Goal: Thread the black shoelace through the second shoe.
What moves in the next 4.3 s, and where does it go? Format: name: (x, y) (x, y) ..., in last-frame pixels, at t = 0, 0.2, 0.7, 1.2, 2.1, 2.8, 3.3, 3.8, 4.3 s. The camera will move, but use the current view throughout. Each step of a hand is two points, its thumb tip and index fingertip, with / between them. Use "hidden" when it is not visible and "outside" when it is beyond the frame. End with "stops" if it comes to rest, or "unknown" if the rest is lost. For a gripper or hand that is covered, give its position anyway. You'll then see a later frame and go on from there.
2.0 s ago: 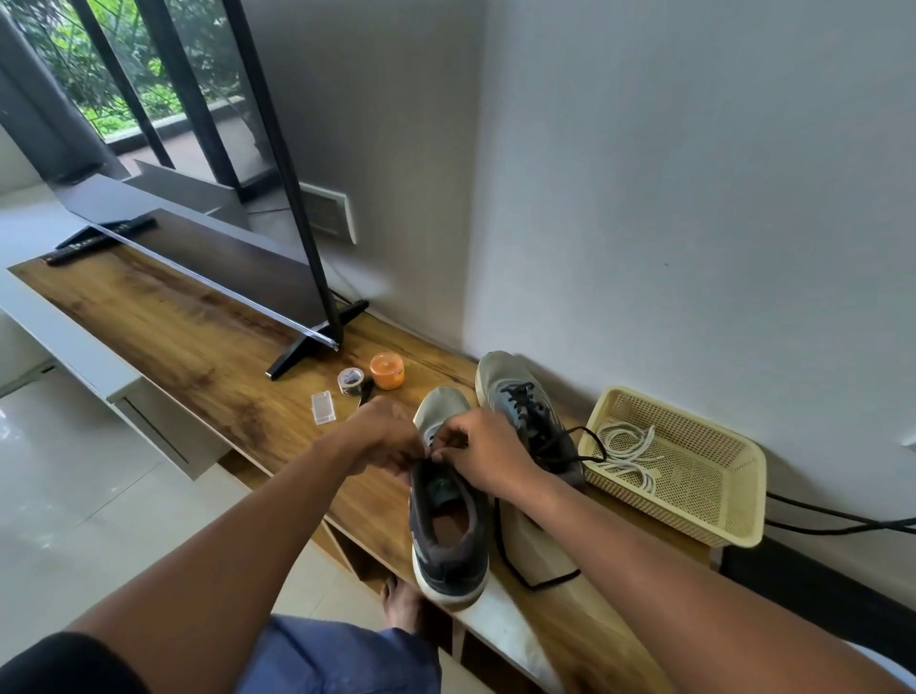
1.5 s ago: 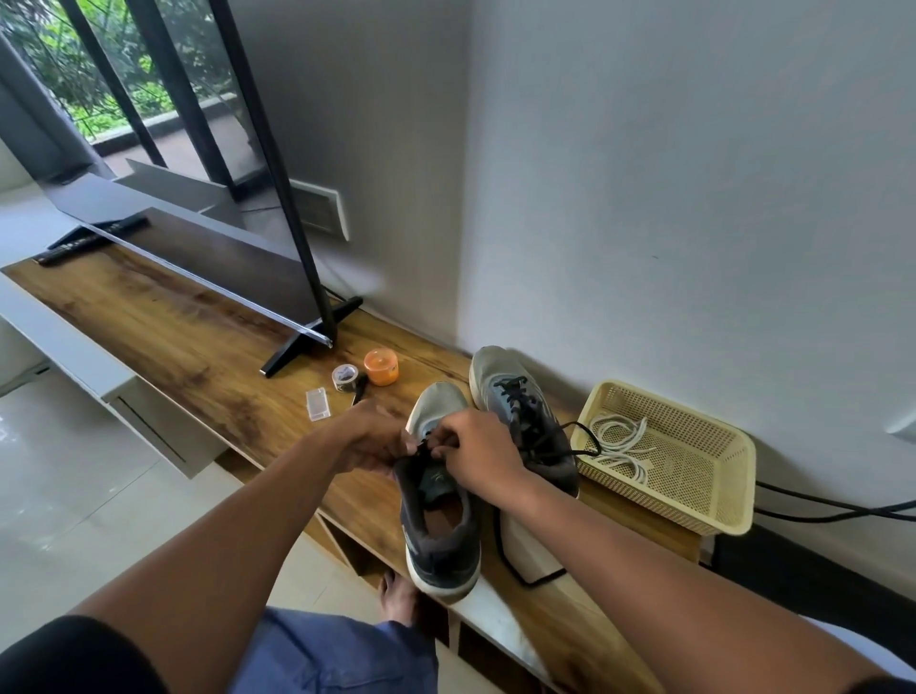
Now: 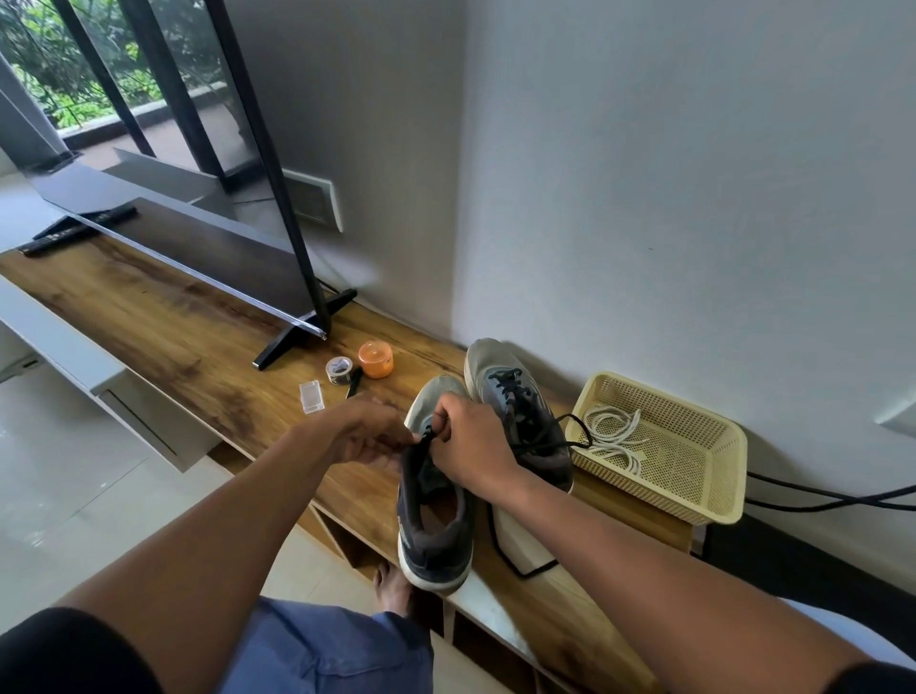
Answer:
black shoelace: (495, 538) (496, 540) (497, 541) (496, 544) (495, 544) (493, 542) (494, 543) (494, 543) (409, 427)
left hand: (413, 445)/(412, 441) (412, 446)/(413, 441) (418, 445)/(415, 443) (412, 446)/(419, 443) (402, 449)/(410, 445) (405, 448)/(413, 443) (413, 442)/(418, 439) (417, 450)/(422, 450) (344, 360)/(348, 347)
right hand: (442, 439)/(439, 432) (442, 440)/(440, 432) (437, 441)/(437, 432) (435, 440)/(435, 433) (438, 443)/(434, 433) (434, 442)/(435, 433) (435, 439)/(433, 430) (405, 425)/(420, 440) (426, 439)/(424, 432)

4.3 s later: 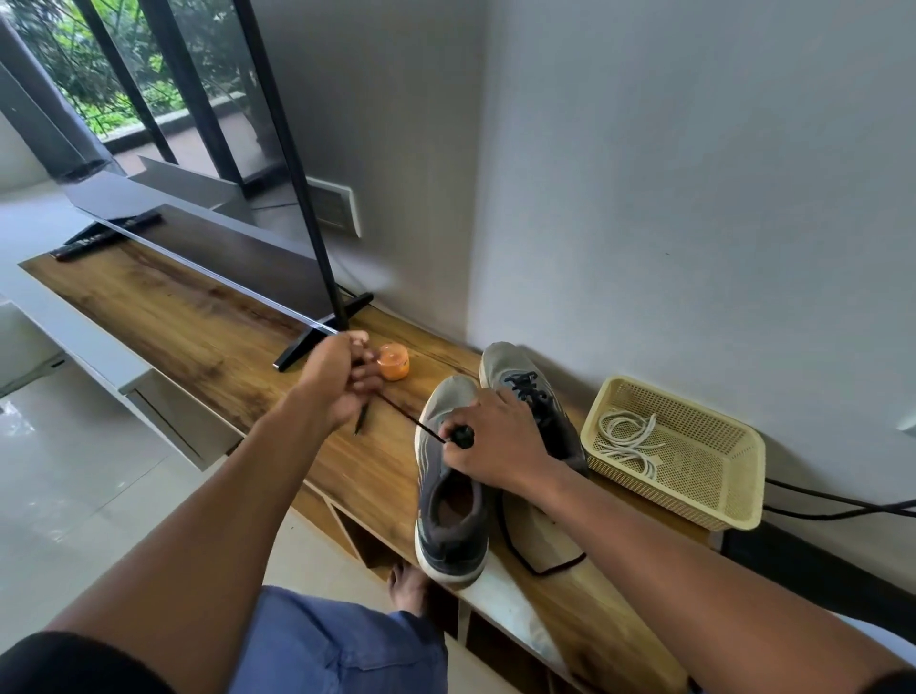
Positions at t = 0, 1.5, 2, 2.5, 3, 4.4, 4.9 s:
black shoelace: (426, 428) (446, 437) (433, 406) (424, 422) (434, 420) (452, 372) (437, 431)
left hand: (364, 362)/(368, 349) (444, 433)/(438, 433) (412, 362)/(405, 372) (397, 426)/(389, 426) (441, 354)/(402, 386) (315, 253)/(326, 261) (454, 409)/(454, 410)
right hand: (444, 440)/(441, 433) (456, 462)/(506, 449) (470, 459)/(506, 456) (473, 425)/(477, 427) (470, 407)/(452, 380) (471, 385)/(473, 394) (458, 465)/(484, 455)

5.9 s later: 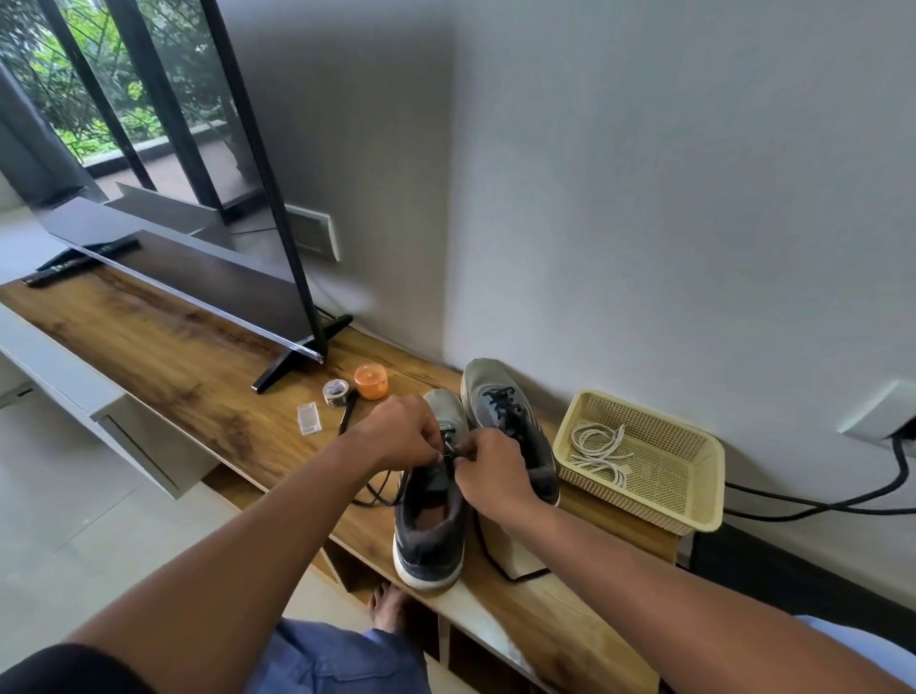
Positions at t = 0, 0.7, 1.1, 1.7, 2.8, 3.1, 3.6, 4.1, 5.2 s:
left hand: (433, 456)/(440, 459) (436, 454)/(431, 462) (431, 455)/(425, 458) (436, 458)/(435, 439) (413, 480)/(429, 445) (422, 474)/(430, 449) (427, 479)/(427, 450) (423, 480)/(428, 444) (382, 469)/(387, 451)
right hand: (465, 462)/(460, 470) (458, 454)/(454, 446) (445, 459)/(432, 456) (442, 459)/(436, 468) (474, 348)/(468, 352) (428, 420)/(439, 422) (457, 343)/(451, 361) (484, 314)/(488, 333) (451, 467)/(460, 483)

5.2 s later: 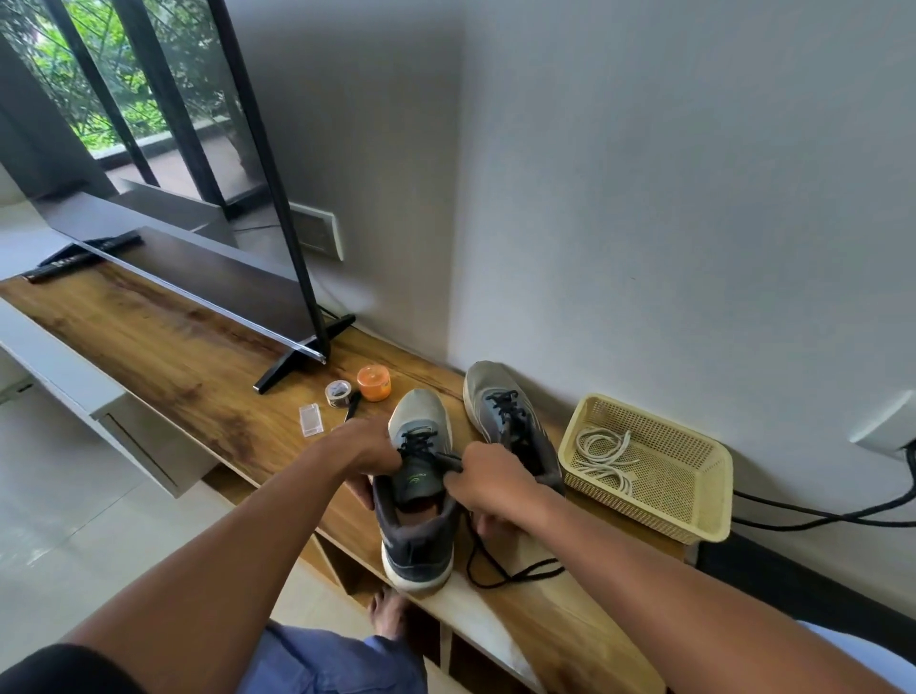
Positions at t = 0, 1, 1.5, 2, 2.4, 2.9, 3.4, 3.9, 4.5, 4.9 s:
black shoelace: (441, 458) (443, 447) (446, 436) (457, 449) (452, 457) (403, 457) (405, 456) (407, 457) (408, 451) (402, 436)
left hand: (384, 473)/(389, 454) (400, 488)/(400, 454) (400, 468)/(390, 454) (399, 468)/(391, 458) (385, 464)/(390, 455) (379, 464)/(388, 459) (384, 465)/(391, 460) (389, 463)/(396, 459) (385, 452)/(394, 453) (390, 408)/(394, 412)
right hand: (455, 472)/(464, 488) (471, 438)/(479, 445) (486, 283)/(484, 318) (482, 287)/(469, 278) (411, 409)/(436, 408) (404, 455)/(407, 453) (408, 450)/(419, 462) (408, 454)/(417, 461) (384, 448)/(417, 446) (392, 454)/(407, 427)

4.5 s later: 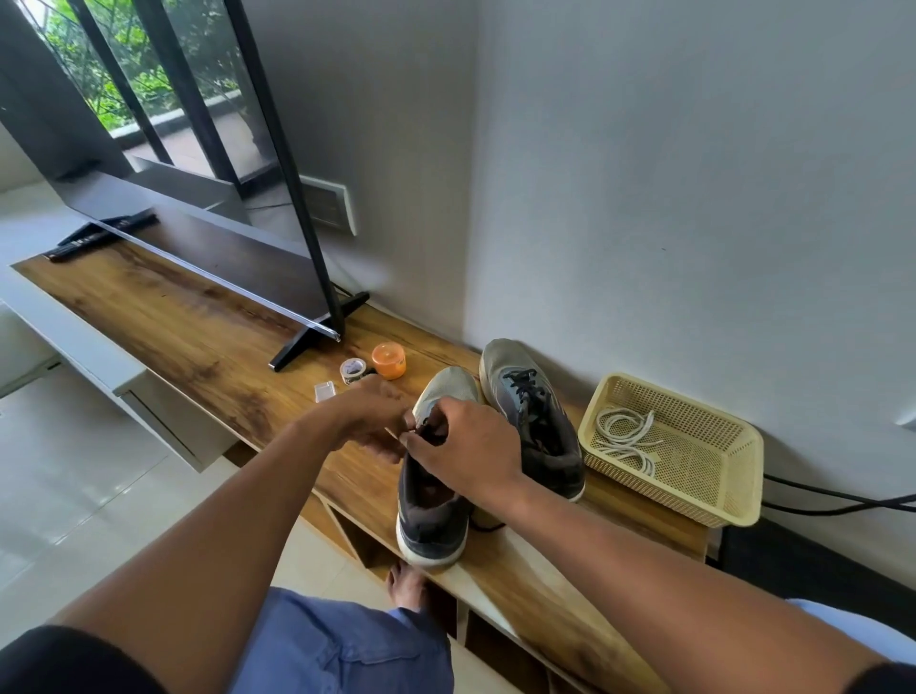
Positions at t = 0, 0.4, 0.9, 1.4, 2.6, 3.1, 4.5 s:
grey sneaker: (432, 481) (430, 465) (429, 465) (431, 466) (430, 455) stops
black shoelace: (424, 429) (417, 414) (405, 426) (404, 384) (435, 418) (435, 409) (459, 411)
left hand: (400, 430)/(409, 431) (405, 386)/(409, 390) (420, 399)/(407, 411) (365, 292)/(354, 312) (407, 442)/(411, 416) (422, 426)/(406, 420) (420, 424)/(405, 417)
right hand: (400, 426)/(433, 424) (407, 432)/(422, 405) (414, 437)/(432, 413) (415, 442)/(435, 410) (458, 428)/(463, 430) (440, 388)/(452, 386) (479, 268)/(463, 246)

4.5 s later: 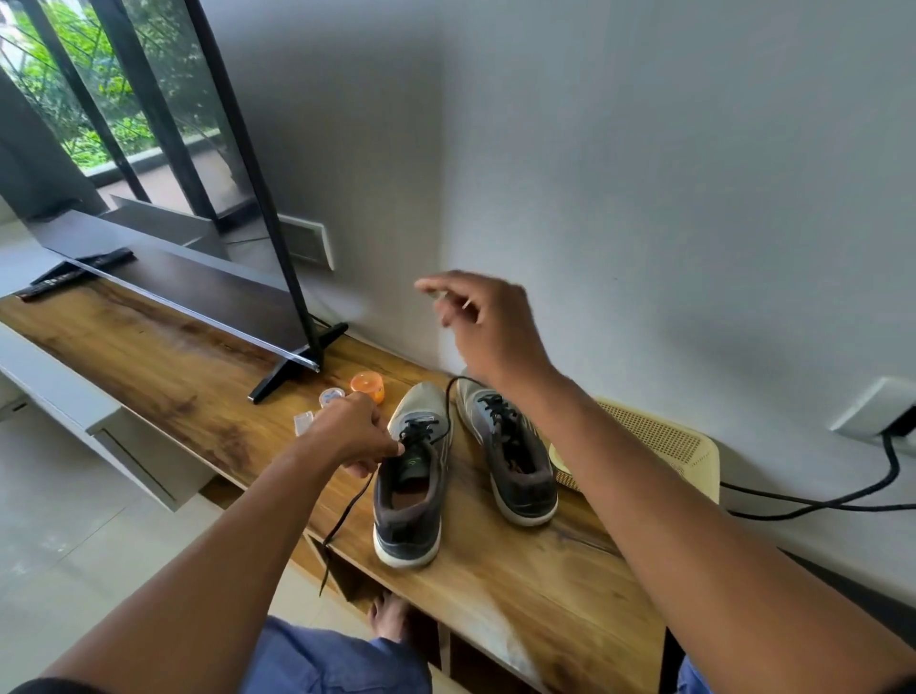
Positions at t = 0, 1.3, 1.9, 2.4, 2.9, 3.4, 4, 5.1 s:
black shoelace: (432, 434) (360, 499) (353, 503) (382, 436) (388, 448) (385, 433) (379, 466) (385, 424)
left hand: (398, 449)/(383, 443) (384, 450)/(381, 452) (371, 460)/(378, 457) (321, 376)/(339, 382) (383, 434)/(366, 449) (308, 349)/(283, 367) (368, 506)/(359, 526) (343, 321)/(331, 359)
right hand: (446, 301)/(431, 281) (399, 447)/(402, 451) (374, 439)/(387, 440) (379, 451)/(397, 434) (380, 458)/(406, 438) (386, 460)/(407, 440) (411, 459)/(428, 418) (402, 417)/(410, 387)

